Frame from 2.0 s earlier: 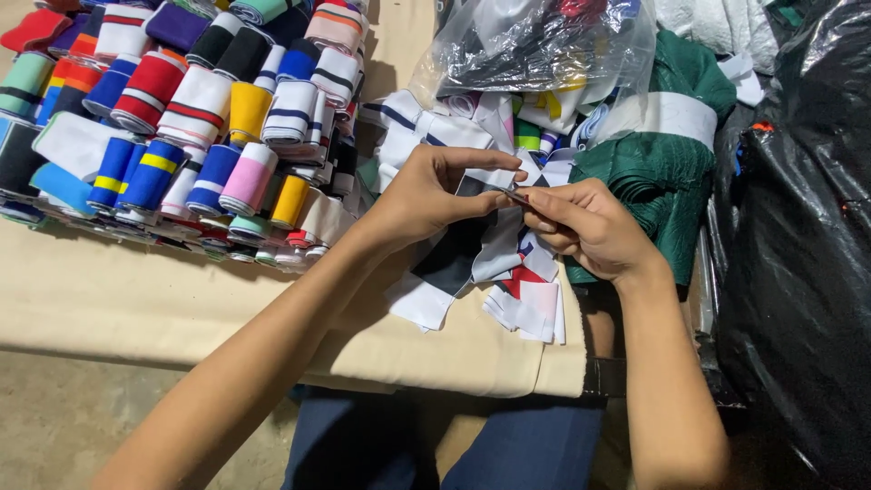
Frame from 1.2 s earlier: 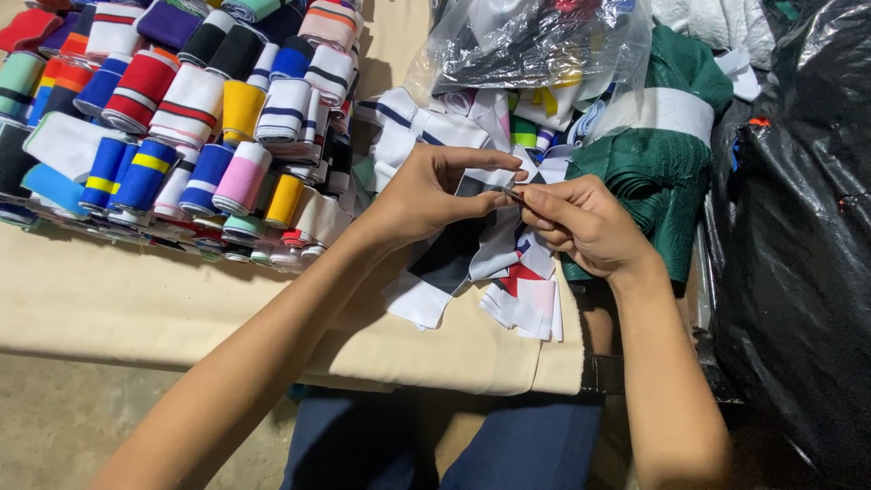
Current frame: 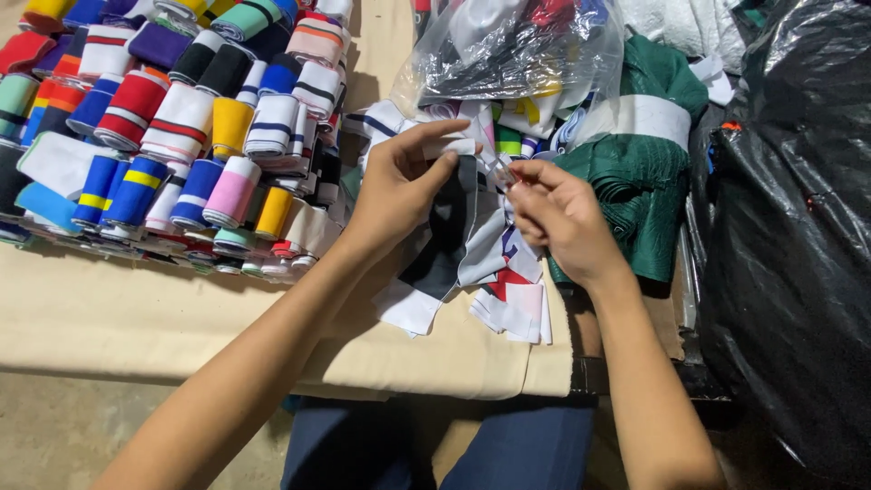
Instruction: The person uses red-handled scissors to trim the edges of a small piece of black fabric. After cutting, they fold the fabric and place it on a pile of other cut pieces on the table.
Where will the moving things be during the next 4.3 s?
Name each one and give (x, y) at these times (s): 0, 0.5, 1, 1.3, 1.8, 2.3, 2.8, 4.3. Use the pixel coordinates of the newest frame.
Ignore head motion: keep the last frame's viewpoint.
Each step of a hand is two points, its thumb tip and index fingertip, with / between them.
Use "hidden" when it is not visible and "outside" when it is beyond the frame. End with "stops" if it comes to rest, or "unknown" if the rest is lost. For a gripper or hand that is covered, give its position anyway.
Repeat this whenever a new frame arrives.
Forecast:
red-handled thread snips: (509, 184) (517, 205) (512, 215) (512, 214) (517, 184) (523, 192) (523, 188) (502, 205)
left hand: (459, 157)/(473, 123) (482, 177)/(482, 144) (491, 210)/(504, 172) (487, 211)/(505, 174) (472, 167)/(484, 136) (495, 183)/(494, 163) (491, 193)/(499, 158) (477, 200)/(496, 174)
right hand: (518, 189)/(504, 170) (518, 173)/(500, 216) (500, 191)/(515, 233) (500, 192)/(515, 234) (515, 177)/(500, 196) (488, 192)/(491, 197) (493, 186)/(492, 198) (504, 183)/(524, 245)

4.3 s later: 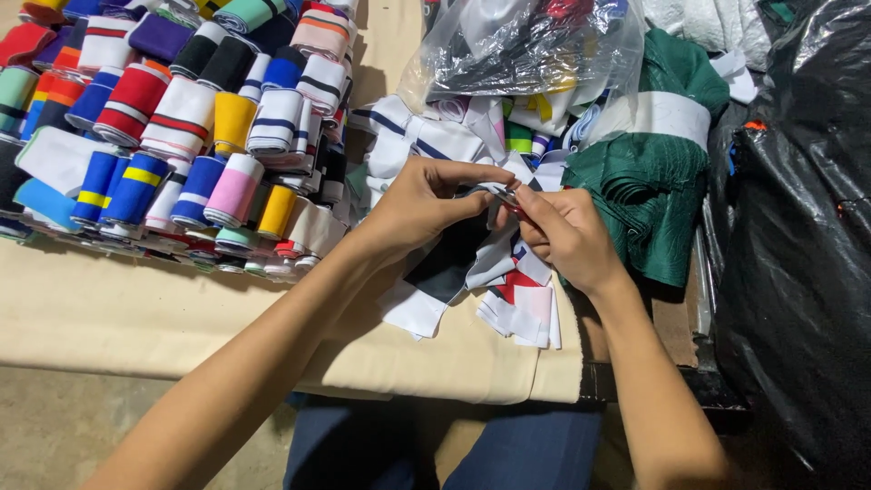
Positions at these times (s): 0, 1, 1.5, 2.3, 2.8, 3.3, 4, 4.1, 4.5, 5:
red-handled thread snips: (516, 206) (523, 201) (525, 205) (536, 161) (531, 173) (541, 164) (537, 185) (536, 188) (522, 184) (515, 186)
black fabric strip with white ends: (449, 256) (450, 249) (449, 251) (446, 248) (449, 240) (449, 237) (451, 222) (451, 223) (451, 229) (447, 241)
left hand: (490, 200)/(511, 173) (499, 182)/(498, 165) (497, 187)/(494, 175) (487, 166)/(475, 127) (469, 152)/(472, 131) (483, 162)/(494, 134) (474, 158)/(470, 104) (475, 157)/(471, 101) (477, 173)/(482, 120) (489, 178)/(492, 140)
right hand: (519, 182)/(538, 248) (524, 171)/(533, 242) (523, 170)/(542, 242) (498, 157)/(500, 171) (495, 175)/(499, 190) (522, 156)/(509, 170) (505, 167)/(505, 183) (504, 171)/(507, 195) (523, 154)/(523, 206) (517, 158)/(525, 214)

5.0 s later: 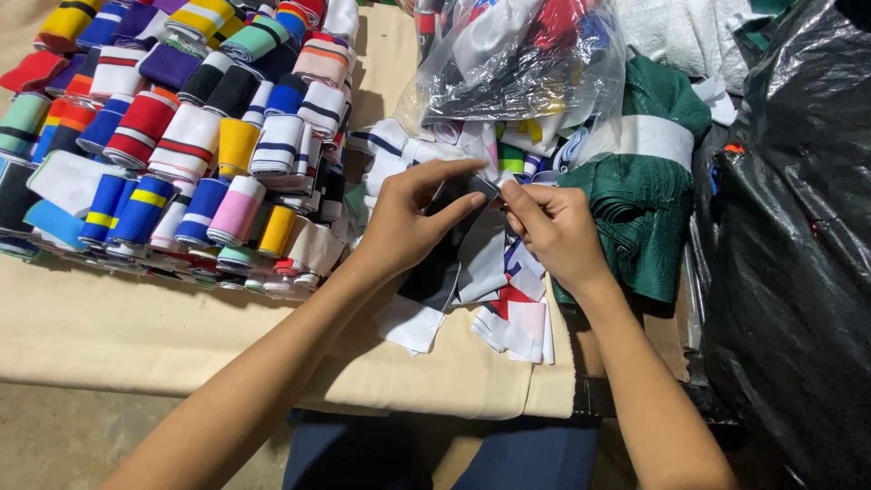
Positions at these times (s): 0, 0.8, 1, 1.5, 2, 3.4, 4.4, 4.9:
left hand: (482, 198)/(484, 163) (485, 197)/(484, 183) (484, 195)/(486, 181) (485, 191)/(487, 182) (482, 202)/(485, 192) (485, 204)/(489, 199) (483, 184)/(484, 166) (490, 194)/(485, 162)
right hand: (508, 179)/(517, 233) (508, 183)/(514, 235) (507, 179)/(515, 233) (516, 183)/(494, 215) (508, 193)/(502, 224) (509, 200)/(506, 229) (511, 188)/(515, 222) (512, 188)/(521, 223)

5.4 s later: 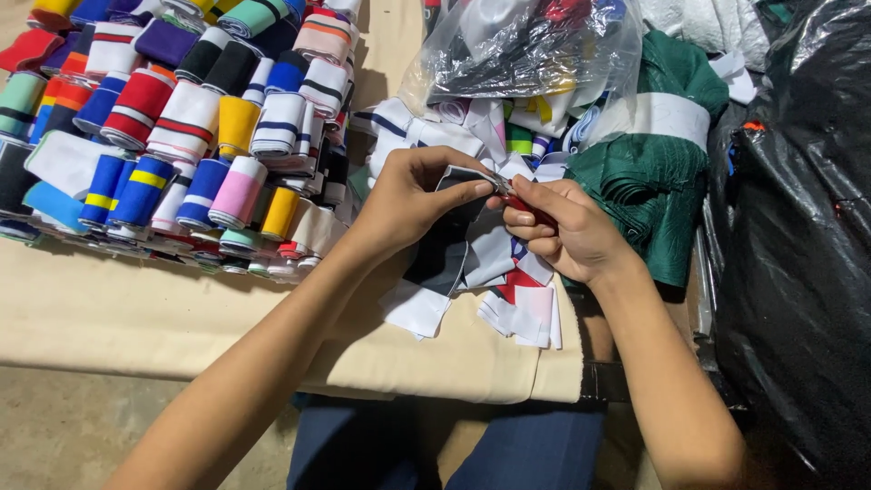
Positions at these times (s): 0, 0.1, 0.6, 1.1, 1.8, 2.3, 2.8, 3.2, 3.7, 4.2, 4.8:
left hand: (490, 186)/(488, 171) (490, 187)/(490, 169) (493, 186)/(489, 170) (490, 182)/(490, 167) (484, 190)/(486, 176) (485, 195)/(485, 188) stops
right hand: (517, 172)/(530, 209) (515, 173)/(528, 208) (515, 174)/(525, 212) (513, 172)/(521, 208) (511, 177)/(509, 209) (511, 180)/(514, 214) (512, 181)/(520, 215) (507, 184)/(514, 216) (511, 182)/(519, 214) (507, 189)/(511, 218) (506, 188)/(514, 219)

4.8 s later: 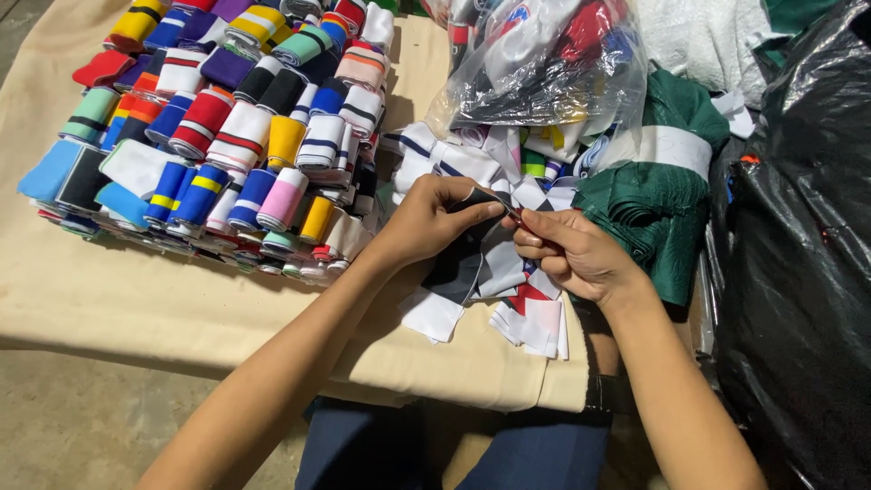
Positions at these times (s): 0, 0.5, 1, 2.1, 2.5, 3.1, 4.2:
left hand: (494, 210)/(498, 206) (503, 201)/(506, 192) (502, 200)/(507, 190) (502, 203)/(506, 196) (498, 199)/(504, 200) (501, 203)/(510, 203) (503, 197)/(505, 185)

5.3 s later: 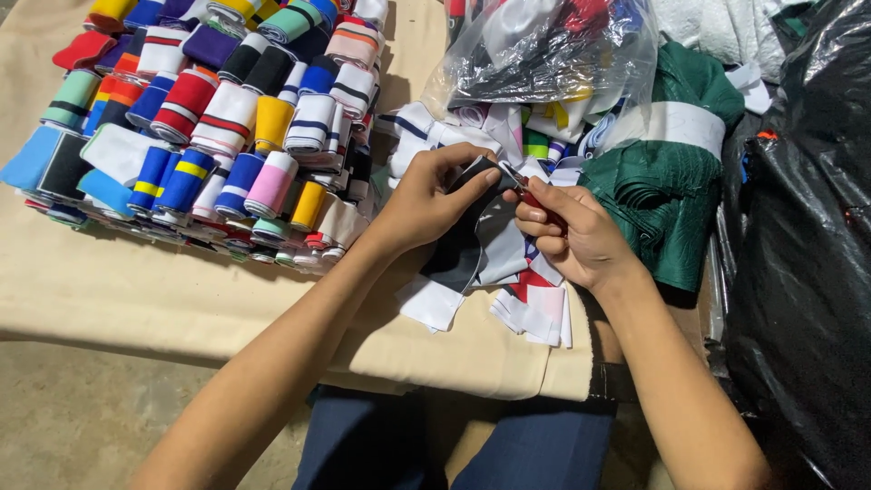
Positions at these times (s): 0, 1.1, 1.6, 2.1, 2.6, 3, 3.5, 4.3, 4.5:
left hand: (499, 171)/(508, 160) (499, 176)/(505, 167) (499, 171)/(507, 162) (505, 183)/(510, 176) (502, 184)/(509, 175) (498, 185)/(508, 176) (499, 182)/(509, 176) (494, 182)/(506, 171) (495, 178)/(500, 178)
right hand: (529, 174)/(519, 204) (528, 176)/(528, 207) (530, 173)/(531, 204) (528, 176)/(540, 209) (527, 178)/(518, 207) (524, 179)/(524, 211) (526, 177)/(535, 210) (526, 180)/(517, 209) (531, 174)/(513, 198)

